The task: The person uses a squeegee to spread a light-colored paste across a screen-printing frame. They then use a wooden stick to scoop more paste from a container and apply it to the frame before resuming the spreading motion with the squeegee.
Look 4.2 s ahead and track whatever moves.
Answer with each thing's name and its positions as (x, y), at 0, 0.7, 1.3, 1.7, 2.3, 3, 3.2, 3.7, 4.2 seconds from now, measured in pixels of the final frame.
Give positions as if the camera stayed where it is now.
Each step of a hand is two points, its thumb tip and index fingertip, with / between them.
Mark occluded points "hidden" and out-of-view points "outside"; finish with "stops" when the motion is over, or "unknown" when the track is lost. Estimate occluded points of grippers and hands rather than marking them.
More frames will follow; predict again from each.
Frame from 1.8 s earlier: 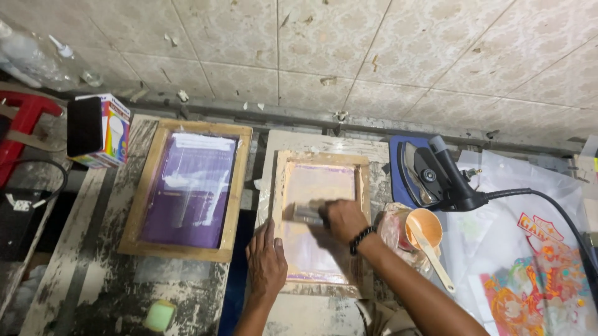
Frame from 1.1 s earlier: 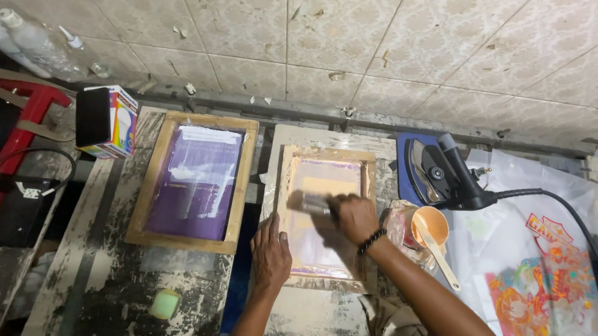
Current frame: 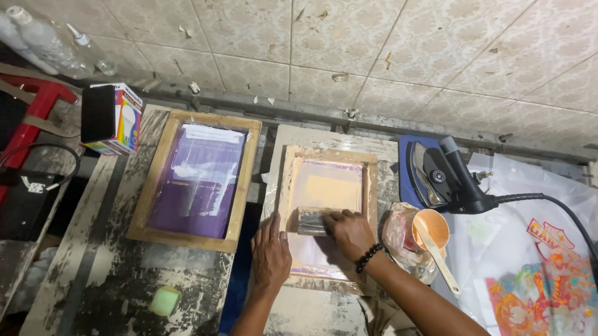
dark metal squeegee: (319, 221) (316, 217) (339, 200) (318, 222) (311, 227) (345, 223) (331, 222) (345, 178) (325, 213)
right hand: (331, 225)/(322, 214) (324, 217)/(328, 226) (344, 222)/(346, 206) (316, 225)/(342, 208) (306, 228)/(333, 215) (343, 224)/(371, 210) (330, 223)/(358, 211) (349, 193)/(353, 182) (326, 232)/(320, 210)

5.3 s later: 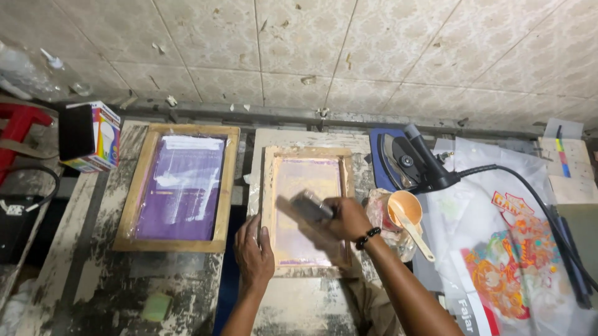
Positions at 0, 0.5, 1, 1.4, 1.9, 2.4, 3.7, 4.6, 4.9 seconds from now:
dark metal squeegee: (314, 209) (326, 212) (301, 217) (301, 211) (304, 211) (304, 209) (300, 209) (303, 216) (303, 223)
flat wooden stick: (412, 231) (412, 231) (412, 231) (411, 223) (378, 256) (373, 253) (365, 252) (369, 240) (368, 229)
left hand: (263, 229)/(259, 215) (315, 239)/(313, 233) (287, 214)/(269, 212) (285, 200)/(273, 198) (287, 197)/(276, 187) (288, 195)/(274, 184) (283, 195)/(270, 184) (284, 206)/(280, 191) (286, 207)/(278, 194)
right hand: (322, 221)/(320, 218) (333, 213)/(329, 212) (369, 265)/(379, 251) (419, 241)/(417, 230) (403, 269)/(392, 264) (398, 265)/(388, 264) (389, 261)/(380, 259) (392, 246)/(383, 248) (389, 235)/(380, 238)

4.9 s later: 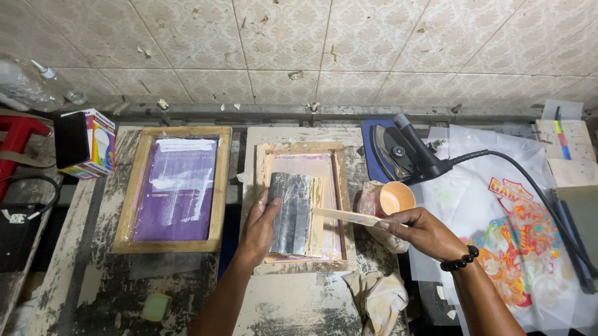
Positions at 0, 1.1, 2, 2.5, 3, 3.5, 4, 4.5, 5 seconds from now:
dark metal squeegee: (295, 215) (272, 230) (276, 230) (276, 229) (278, 225) stops
flat wooden stick: (359, 218) (323, 186) (317, 192) (322, 197) (345, 218) (345, 197) (346, 198) (346, 209) (342, 243)
left hand: (276, 199)/(270, 188) (250, 219)/(243, 211) (255, 217)/(248, 208) (256, 216)/(247, 206) (259, 213)/(249, 202) (263, 210)/(255, 198) (265, 207)/(256, 197) (264, 208)/(256, 198) (251, 228)/(263, 206)
right hand: (379, 223)/(371, 226) (341, 197)/(334, 202) (334, 223)/(325, 207) (335, 242)/(324, 221) (369, 242)/(356, 233) (377, 217)/(370, 209) (375, 212)/(367, 204) (373, 225)/(366, 216) (368, 255)/(362, 247)

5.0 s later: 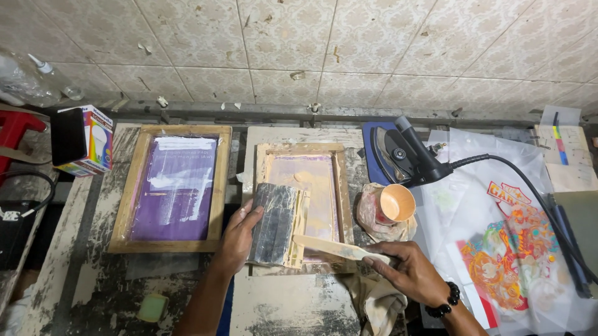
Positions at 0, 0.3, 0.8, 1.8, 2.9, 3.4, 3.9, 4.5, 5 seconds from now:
dark metal squeegee: (278, 226) (262, 218) (255, 223) (268, 225) (267, 218) (269, 221) (271, 226) (269, 236) (253, 232)
flat wooden stick: (342, 249) (350, 247) (326, 190) (347, 201) (330, 260) (332, 243) (333, 221) (337, 194) (321, 204)
left hand: (249, 232)/(262, 210) (244, 205)/(236, 197) (235, 211)/(227, 203) (248, 209)/(240, 199) (249, 202)/(242, 190) (249, 204)/(241, 192) (247, 210)/(240, 194) (247, 219)/(242, 203) (228, 217)/(222, 204)
right hand: (368, 262)/(361, 253) (375, 262)/(366, 255) (335, 202)/(332, 217) (375, 227)/(365, 221) (361, 268)/(349, 256) (363, 253)/(351, 240) (366, 235)/(355, 221) (369, 212)/(362, 199) (342, 220)/(337, 209)

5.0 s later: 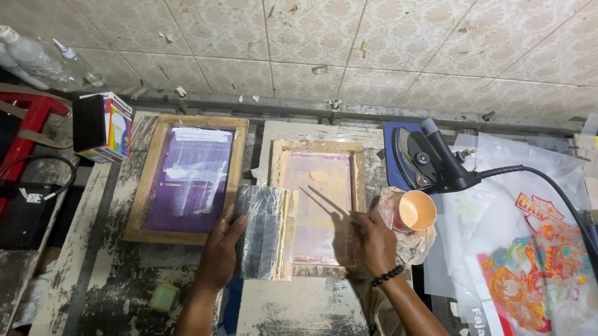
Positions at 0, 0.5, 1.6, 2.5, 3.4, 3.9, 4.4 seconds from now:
dark metal squeegee: (266, 233) (257, 228) (278, 219) (262, 207) (277, 221) (281, 229) (279, 235)
flat wooden stick: (336, 206) (314, 198) (343, 251) (342, 221) (351, 231) (353, 226) (359, 202)
left hand: (242, 217)/(236, 202) (235, 214)/(226, 200) (259, 203)/(251, 189) (242, 193)/(236, 187) (257, 203)/(258, 187) (257, 213)/(251, 192) (256, 217)/(252, 196)
right hand: (357, 224)/(353, 212) (328, 235)/(321, 220) (378, 265)/(366, 250) (369, 243)/(363, 231) (383, 254)/(374, 236) (386, 247)/(378, 227) (392, 226)/(386, 209)

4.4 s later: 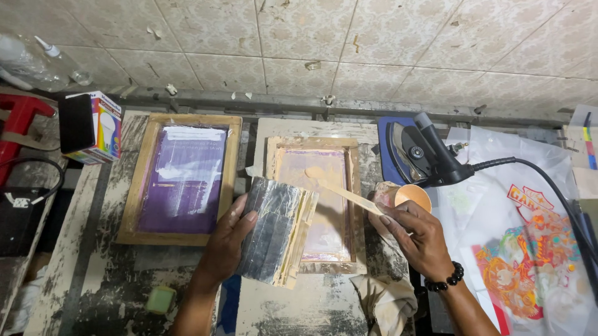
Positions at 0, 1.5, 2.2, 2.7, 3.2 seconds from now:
dark metal squeegee: (276, 232) (259, 231) (272, 242) (292, 242) (277, 233)
flat wooden stick: (355, 199) (340, 236) (424, 211) (356, 215) (441, 224)
left hand: (252, 215)/(247, 194) (237, 215)/(233, 196) (270, 242)/(299, 236) (303, 249)/(319, 248) (261, 233)/(279, 222)
right hand: (387, 222)/(382, 205) (350, 242)/(351, 250) (444, 248)/(439, 234) (380, 248)/(376, 241) (458, 246)/(453, 233)

